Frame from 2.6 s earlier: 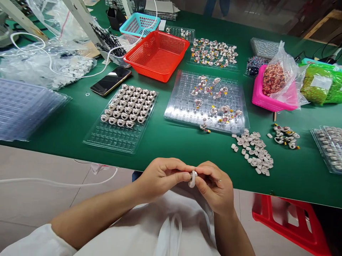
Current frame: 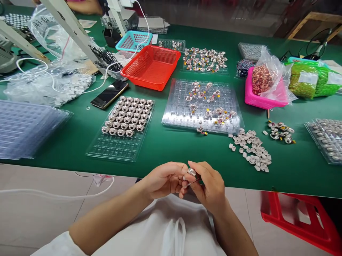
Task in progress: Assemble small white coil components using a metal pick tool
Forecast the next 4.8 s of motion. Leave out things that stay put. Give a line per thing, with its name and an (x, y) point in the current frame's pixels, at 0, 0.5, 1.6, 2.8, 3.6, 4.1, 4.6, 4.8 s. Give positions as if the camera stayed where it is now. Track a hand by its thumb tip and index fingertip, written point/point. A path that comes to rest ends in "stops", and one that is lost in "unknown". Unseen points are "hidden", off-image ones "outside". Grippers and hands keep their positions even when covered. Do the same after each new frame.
white ring-shaped coil component: (191, 172) (192, 174) (188, 173) (137, 133) stops
white coil component with yellow tab: (200, 130) (200, 130) (200, 130) (200, 130) (200, 131) (193, 160) (189, 176) (189, 177)
metal pick tool: (192, 183) (190, 194) (186, 195) (186, 186) (196, 165) (202, 153) (201, 164) (200, 163)
left hand: (188, 173)/(187, 178) (194, 185)/(196, 164) (192, 183)/(193, 165) (135, 135)/(139, 138) (186, 159)/(191, 157) (185, 160)/(191, 147) (188, 177)/(196, 170) (190, 179)/(195, 173)
right hand: (191, 177)/(187, 165) (189, 179)/(187, 172) (187, 177)/(184, 172) (182, 175)/(174, 168) (200, 132)/(201, 131) (195, 159)/(199, 163) (192, 175)/(195, 178) (192, 175)/(193, 177)

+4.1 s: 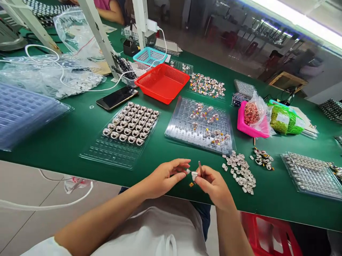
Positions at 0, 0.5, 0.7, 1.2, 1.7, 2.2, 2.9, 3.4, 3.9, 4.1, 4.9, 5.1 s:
white coil component with yellow tab: (193, 176) (189, 192) (189, 192) (190, 192) (190, 194) (191, 185) (191, 186) (192, 185) (190, 184) (188, 184) (190, 184) (186, 184)
metal pick tool: (201, 170) (199, 180) (199, 180) (202, 183) (202, 183) (208, 183) (204, 188) (212, 182) (208, 184) (204, 184) (202, 193) (197, 192)
left hand: (185, 175)/(191, 163) (189, 193)/(196, 186) (190, 194)/(195, 189) (190, 192)/(197, 191) (190, 195)/(198, 192) (189, 187)/(191, 181) (190, 184)/(196, 180) (190, 184)/(189, 177) (189, 185)/(190, 181) (187, 184)/(190, 181) (186, 185)/(193, 181) (186, 183)/(193, 181)
right hand: (195, 175)/(197, 180) (191, 191)/(191, 194) (192, 190)/(190, 193) (192, 194)/(189, 194) (193, 195)/(190, 195) (196, 190)/(194, 190) (195, 190)/(191, 180) (195, 189)/(191, 186) (194, 186)/(192, 187) (192, 186)/(188, 185) stops

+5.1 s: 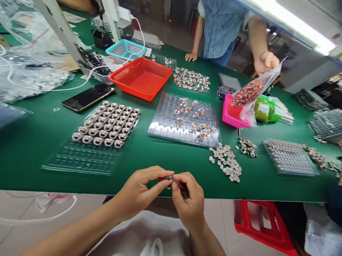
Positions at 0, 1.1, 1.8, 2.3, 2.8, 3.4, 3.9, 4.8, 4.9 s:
white coil component with yellow tab: (170, 181) (175, 179) (176, 177) (177, 177) (175, 182) (170, 194) (173, 188) (173, 196) (174, 194)
metal pick tool: (183, 188) (186, 179) (186, 187) (188, 188) (190, 192) (194, 199) (190, 189) hidden hidden
left hand: (170, 180)/(177, 177) (175, 180)/(178, 174) (173, 178)/(181, 173) (177, 180)/(180, 177) (175, 183)/(179, 180) (172, 197)/(172, 189) (172, 188)/(174, 181) (168, 191)/(185, 196) (170, 189)/(186, 193)
right hand: (175, 184)/(172, 182) (179, 182)/(176, 180) (179, 183)/(178, 180) (180, 183)/(178, 182) (179, 186)/(175, 182) (173, 195)/(171, 198) (178, 187)/(172, 184) (179, 191)/(175, 182) (178, 189)/(175, 182)

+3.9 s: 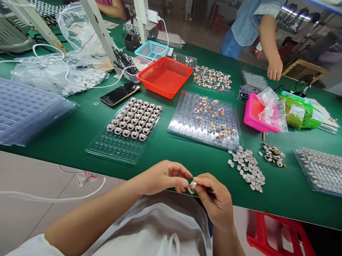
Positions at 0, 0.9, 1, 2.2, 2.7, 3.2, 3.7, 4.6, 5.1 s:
white coil component with yellow tab: (192, 186) (194, 195) (194, 193) (195, 180) (190, 180) (189, 180) (192, 178) (192, 181) (194, 184)
metal pick tool: (210, 191) hidden hidden (218, 181) (211, 192) (211, 183) (195, 195) (211, 187) (215, 190)
left hand: (192, 186)/(193, 180) (190, 189)/(208, 197) (191, 187)/(210, 194) (198, 184)/(195, 179) (194, 181)/(191, 176) (195, 180)/(190, 176) (200, 179)/(193, 174) (191, 180)/(193, 178) (195, 182)/(197, 180)
right hand: (197, 186)/(192, 182) (198, 190)/(195, 180) (198, 189)/(195, 181) (202, 180)/(202, 173) (196, 186)/(195, 180) (196, 183)/(193, 180) (196, 182)/(197, 179) (196, 184)/(194, 184) (199, 186)/(199, 186)

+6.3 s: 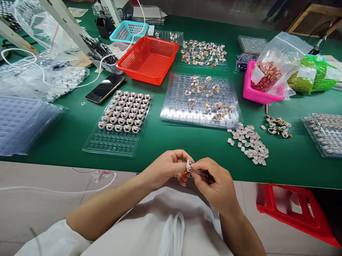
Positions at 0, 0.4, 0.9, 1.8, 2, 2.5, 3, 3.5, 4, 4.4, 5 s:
metal pick tool: (204, 174) (204, 168) (210, 163) (212, 166) (210, 168) (212, 169) (216, 158) (214, 160) (203, 177) (202, 173) (199, 170)
left hand: (197, 167)/(191, 164) (197, 162)/(193, 162) (196, 164)/(195, 160) (193, 170)/(195, 164) (192, 170)/(194, 162) (192, 172)/(192, 163) (194, 173)/(192, 164) (193, 169)/(192, 165) (194, 170)/(192, 167) (193, 172)/(192, 167) (192, 172)/(189, 166)
right hand: (195, 173)/(191, 169) (195, 169)/(194, 166) (196, 166)/(192, 164) (198, 168)/(196, 167) (198, 168)/(197, 167) (198, 171)/(196, 169) (201, 166)/(202, 162) (197, 168)/(197, 164) (196, 173)/(189, 172) (195, 173)/(189, 174) (191, 172)/(186, 173)

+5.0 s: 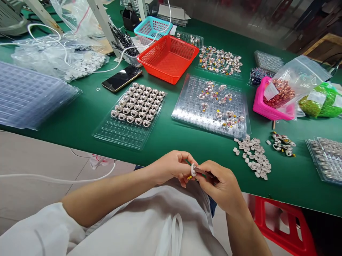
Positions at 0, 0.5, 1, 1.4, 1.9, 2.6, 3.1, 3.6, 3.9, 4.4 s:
white coil component with yellow tab: (193, 171) (195, 169) (197, 168) (197, 169) (198, 165) (196, 164) (195, 162) (195, 162) (193, 163) (192, 164)
metal pick tool: (206, 174) (207, 173) (210, 173) (207, 165) (205, 161) (201, 159) (208, 173) (192, 179) (188, 179) (216, 172)
left hand: (200, 175)/(197, 169) (199, 175)/(196, 167) (202, 173)/(200, 168) (198, 170)/(202, 170) (194, 167)/(197, 165) (192, 165)/(197, 166) (193, 166)/(195, 163) (197, 160)/(196, 161) (196, 164)/(196, 165) (199, 165)/(197, 164)
right hand: (198, 175)/(193, 175) (200, 173)/(195, 174) (201, 174)/(200, 177) (200, 169)/(199, 173) (199, 165)/(197, 168) (197, 164)/(195, 170) (199, 168)/(194, 167) (200, 173)/(192, 168) (199, 174)/(189, 166) (211, 172)/(204, 166)

